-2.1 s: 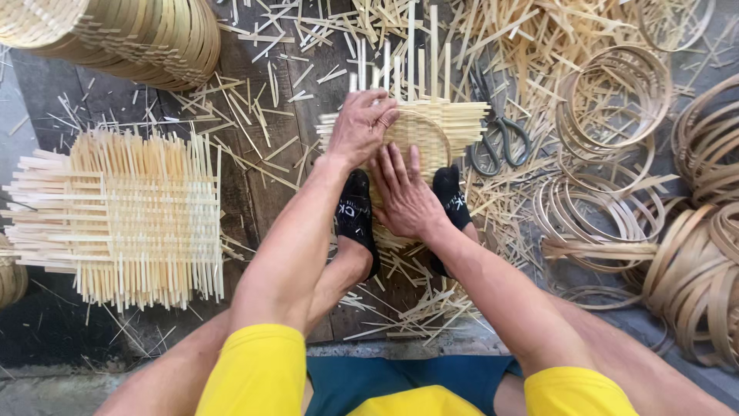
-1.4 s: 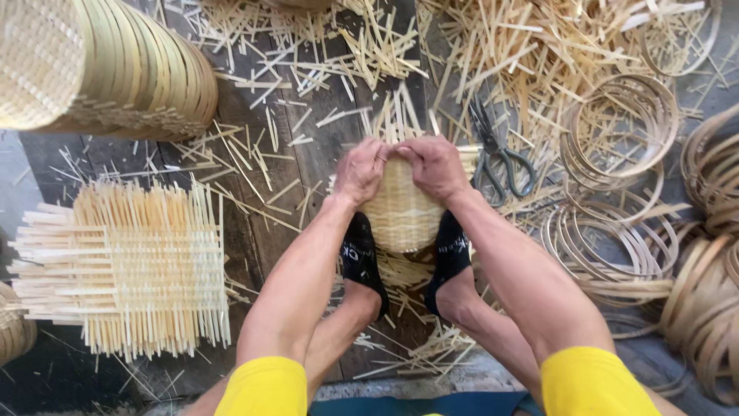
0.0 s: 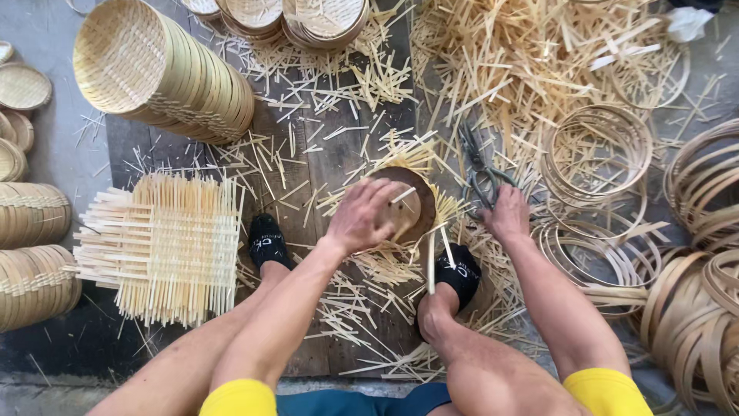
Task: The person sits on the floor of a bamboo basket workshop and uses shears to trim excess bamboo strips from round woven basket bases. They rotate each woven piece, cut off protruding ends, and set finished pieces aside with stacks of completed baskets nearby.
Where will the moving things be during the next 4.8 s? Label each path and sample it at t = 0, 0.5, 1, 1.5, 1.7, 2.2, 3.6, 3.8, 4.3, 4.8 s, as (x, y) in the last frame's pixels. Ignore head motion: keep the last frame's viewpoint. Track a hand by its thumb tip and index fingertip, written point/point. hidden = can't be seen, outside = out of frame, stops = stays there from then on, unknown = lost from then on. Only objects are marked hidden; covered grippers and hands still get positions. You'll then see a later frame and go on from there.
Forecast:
large metal shears: (483, 173) (485, 236) (455, 221) (468, 203) (455, 194) (446, 189) (452, 189) (455, 193) stops
round wooden mold with knob: (400, 206) (387, 194) (394, 198) (391, 203) (393, 204) (387, 204) (387, 213) stops
round woven bamboo basket with rim: (400, 199) (387, 191) (394, 194) (390, 199) (393, 202) (385, 203) (387, 209) stops
left hand: (387, 225)/(391, 191) (402, 215)/(384, 163) (421, 215)/(383, 171) (413, 229)/(394, 174) (409, 233)/(400, 174) (420, 225)/(388, 177) (407, 246)/(405, 192) (404, 248)/(409, 194) (383, 256)/(414, 212) (410, 231)/(370, 189)
right hand: (478, 210)/(499, 185) (471, 243)/(490, 251) (464, 232)/(484, 237) (483, 199)/(493, 202) (456, 203)/(485, 191) (467, 194)/(482, 192) (472, 191)/(487, 195) (481, 199)/(489, 193) (473, 204)/(492, 188) (484, 194)/(493, 189)

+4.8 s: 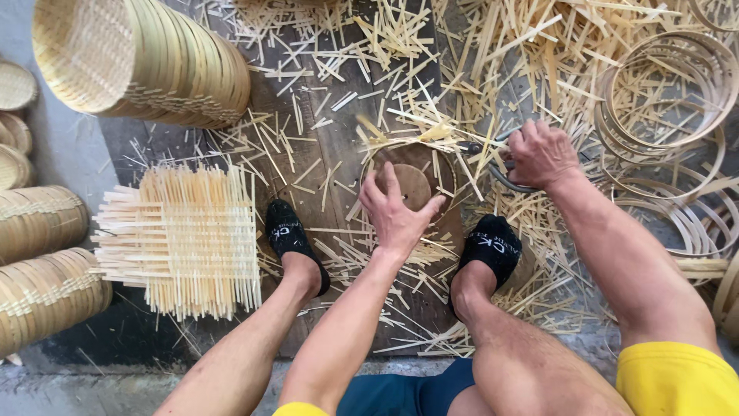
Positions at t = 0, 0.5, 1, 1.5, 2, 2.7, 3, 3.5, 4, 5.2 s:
large metal shears: (488, 154) (484, 154) (478, 149) (538, 104) (538, 127) stops
round wooden mold with knob: (409, 185) (411, 182) (413, 187) (412, 184) (414, 193) (414, 193) (415, 190) (417, 187) (419, 184) (456, 206)
round woven bamboo basket with rim: (409, 183) (410, 181) (413, 186) (412, 183) (414, 188) (416, 187) (415, 186) (417, 185) (419, 184) (359, 164)
left hand: (438, 203)/(390, 161) (430, 208)/(410, 155) (417, 220)/(428, 165) (434, 215)/(412, 163) (410, 137)/(405, 139) (379, 130)/(378, 137) (377, 184)/(372, 181) (391, 212)/(391, 209) (398, 208)/(401, 203) (358, 162)/(336, 151)
right hand: (518, 152)/(528, 146) (508, 151)/(525, 141) (503, 154)/(527, 135) (520, 137)/(567, 132) (453, 175)/(460, 169) (454, 180)/(460, 178) (456, 195)/(456, 196) (460, 197)/(459, 198) (458, 192)/(464, 191) (482, 222)/(474, 198)

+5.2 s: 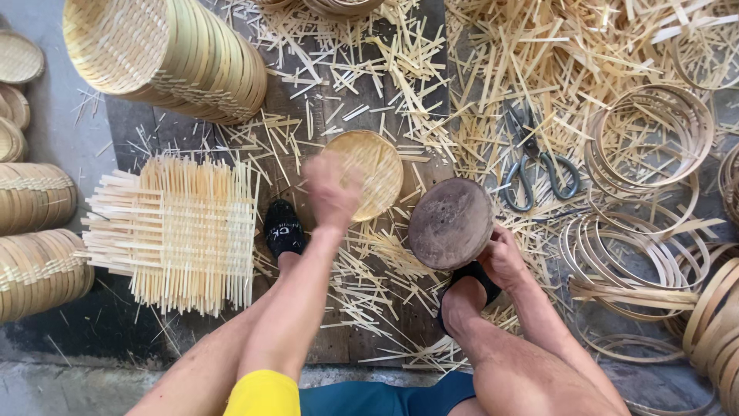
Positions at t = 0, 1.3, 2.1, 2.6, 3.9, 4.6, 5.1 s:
round wooden mold with knob: (451, 223) (433, 207) (410, 188) (410, 188) hidden hidden hidden
round woven bamboo basket with rim: (361, 174) (123, 26) (119, 34) stops
square woven bamboo mat: (204, 235) (204, 235) (187, 228) (293, 201) (404, 184) (404, 182) (414, 193)
thin bamboo hoop: hidden hidden hidden hidden (649, 137) (660, 150) (471, 213)
left hand: (360, 173)/(339, 160) (159, 71)/(179, 75) (247, 224)/(242, 222) (316, 205)/(321, 195) (397, 239)/(415, 192) (397, 240)/(414, 189) (425, 127)/(446, 145)
right hand: (474, 242)/(467, 218) (486, 213)/(466, 214) (445, 222)/(438, 228) (478, 205)/(457, 210) (577, 157)/(590, 154) (626, 164)/(631, 163) (584, 219)/(546, 200)

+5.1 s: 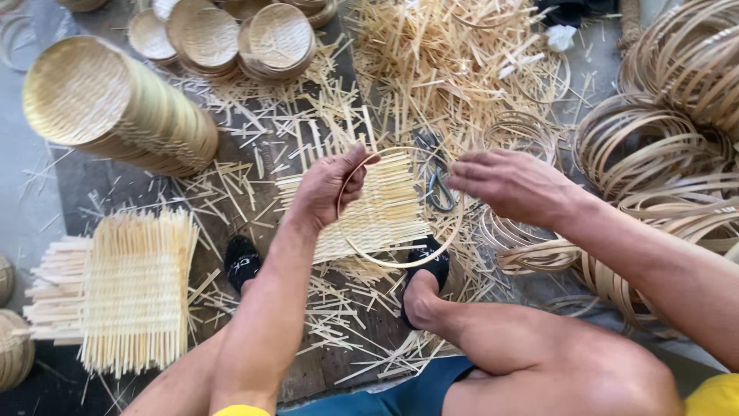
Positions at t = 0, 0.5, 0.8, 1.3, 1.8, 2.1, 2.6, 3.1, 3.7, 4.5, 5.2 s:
square woven bamboo mat: (358, 202) (358, 202) (358, 202) (358, 202) (358, 202) (358, 202) (348, 202) (347, 201) (353, 197) (352, 181) (343, 190)
thin bamboo hoop: (401, 207) (380, 206) (373, 210) (351, 184) (359, 210) (357, 210) (346, 213) (344, 214) (351, 211) (348, 200) (339, 206)
left hand: (351, 144)/(371, 159) (327, 164)/(325, 187) (307, 166)/(320, 188) (290, 183)/(301, 197) (319, 215)/(318, 212) (317, 215)/(315, 213) (311, 214)/(304, 209) (308, 199)/(301, 200) (337, 178)/(335, 167) (335, 161)/(340, 158) (338, 155)/(333, 159)
right hand: (473, 186)/(444, 176) (408, 144)/(436, 170) (409, 146)/(418, 171) (400, 172)/(403, 166) (394, 196)/(397, 191) (394, 196)/(396, 192) (384, 195)/(384, 193) (380, 196)/(381, 194) (334, 252)/(330, 211) (335, 233)/(328, 205) (343, 158)/(350, 171)

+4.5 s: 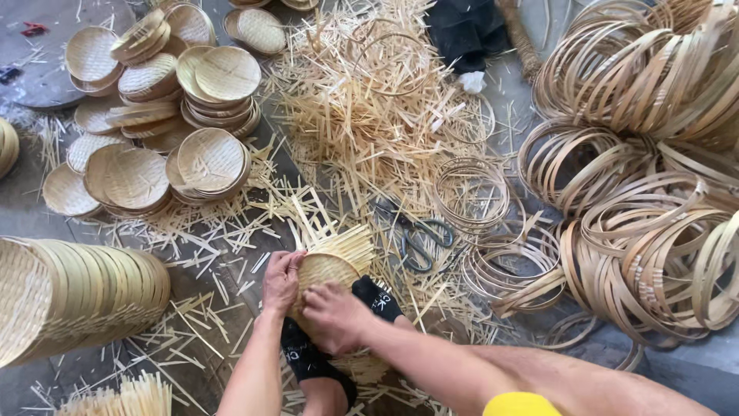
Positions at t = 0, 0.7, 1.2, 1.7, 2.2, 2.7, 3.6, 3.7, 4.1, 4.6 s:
large metal shears: (411, 231) (411, 231) (411, 231) (411, 231) (411, 231) (410, 234) (417, 283) (399, 281) (402, 269) (387, 266)
round wooden mold with knob: hidden hidden hidden (320, 297) (317, 299) (324, 302) (325, 284) (330, 284) (330, 283) (337, 286)
square woven bamboo mat: (326, 283) (319, 292) (323, 279) (338, 298) (328, 293) (334, 298) (334, 284) (338, 284) (338, 284) (343, 287)
thin bamboo hoop: (326, 289) (319, 296) (312, 266) (320, 295) (317, 298) (324, 301) (325, 283) (330, 283) (330, 282) (337, 285)
left hand: (301, 253)/(305, 247) (302, 245)/(298, 249) (312, 275)/(297, 269) (315, 300)/(290, 285) (336, 309)/(311, 278) (346, 312)/(320, 277) (349, 287)/(297, 273) (354, 291)/(305, 270) (354, 295)/(307, 268) (354, 309)/(324, 265)
right hand: (323, 329)/(307, 302) (308, 246)/(318, 255) (414, 197)/(427, 201) (411, 266)/(416, 243) (414, 243)/(430, 225) (426, 248)/(425, 233) (411, 295)/(424, 278) (398, 293)/(413, 274) (405, 282)/(420, 265) (401, 268)/(409, 259)

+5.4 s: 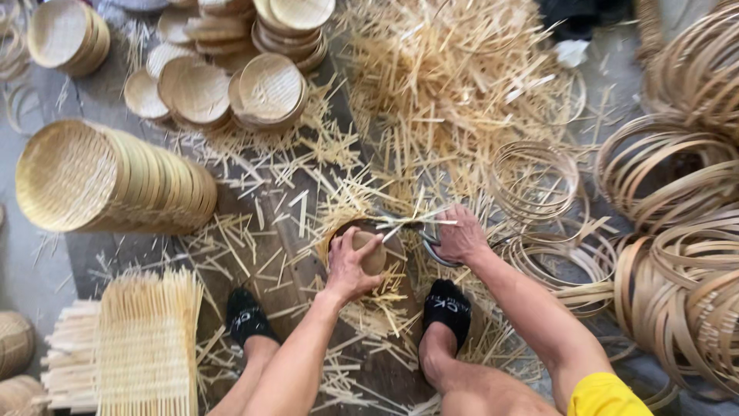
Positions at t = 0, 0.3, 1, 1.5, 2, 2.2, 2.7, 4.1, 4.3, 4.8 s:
large metal shears: (418, 229) (422, 230) (416, 230) (416, 231) (417, 234) (426, 234) (418, 233) (452, 205) (449, 206) (456, 207)
round wooden mold with knob: (360, 248) (357, 251) (363, 254) (362, 256) (362, 258) (361, 256) (362, 258) (366, 270) stops
square woven bamboo mat: (360, 245) (357, 247) (363, 250) (363, 254) (363, 255) (362, 254) (363, 255) (367, 268) (366, 268) (375, 269)
thin bamboo hoop: (360, 247) (357, 249) (364, 252) (363, 255) (363, 256) (362, 255) (363, 257) (367, 268) (366, 268) (375, 269)
left hand: (379, 282)/(381, 240) (379, 283)/(376, 233) (382, 279)/(373, 229) (367, 288)/(385, 243) (386, 276)/(351, 234) (381, 283)/(360, 234) (388, 279)/(365, 228) (373, 303)/(389, 258) (368, 249)/(355, 221) (384, 231)/(376, 228)
right hand: (428, 237)/(442, 216) (446, 227)/(449, 221) (432, 235)/(444, 223) (435, 225)/(437, 218) (430, 229)/(438, 219) (438, 234)/(450, 223) (422, 240)/(440, 212) (466, 225)/(478, 207) (466, 232)/(472, 206) (405, 252)/(407, 254)

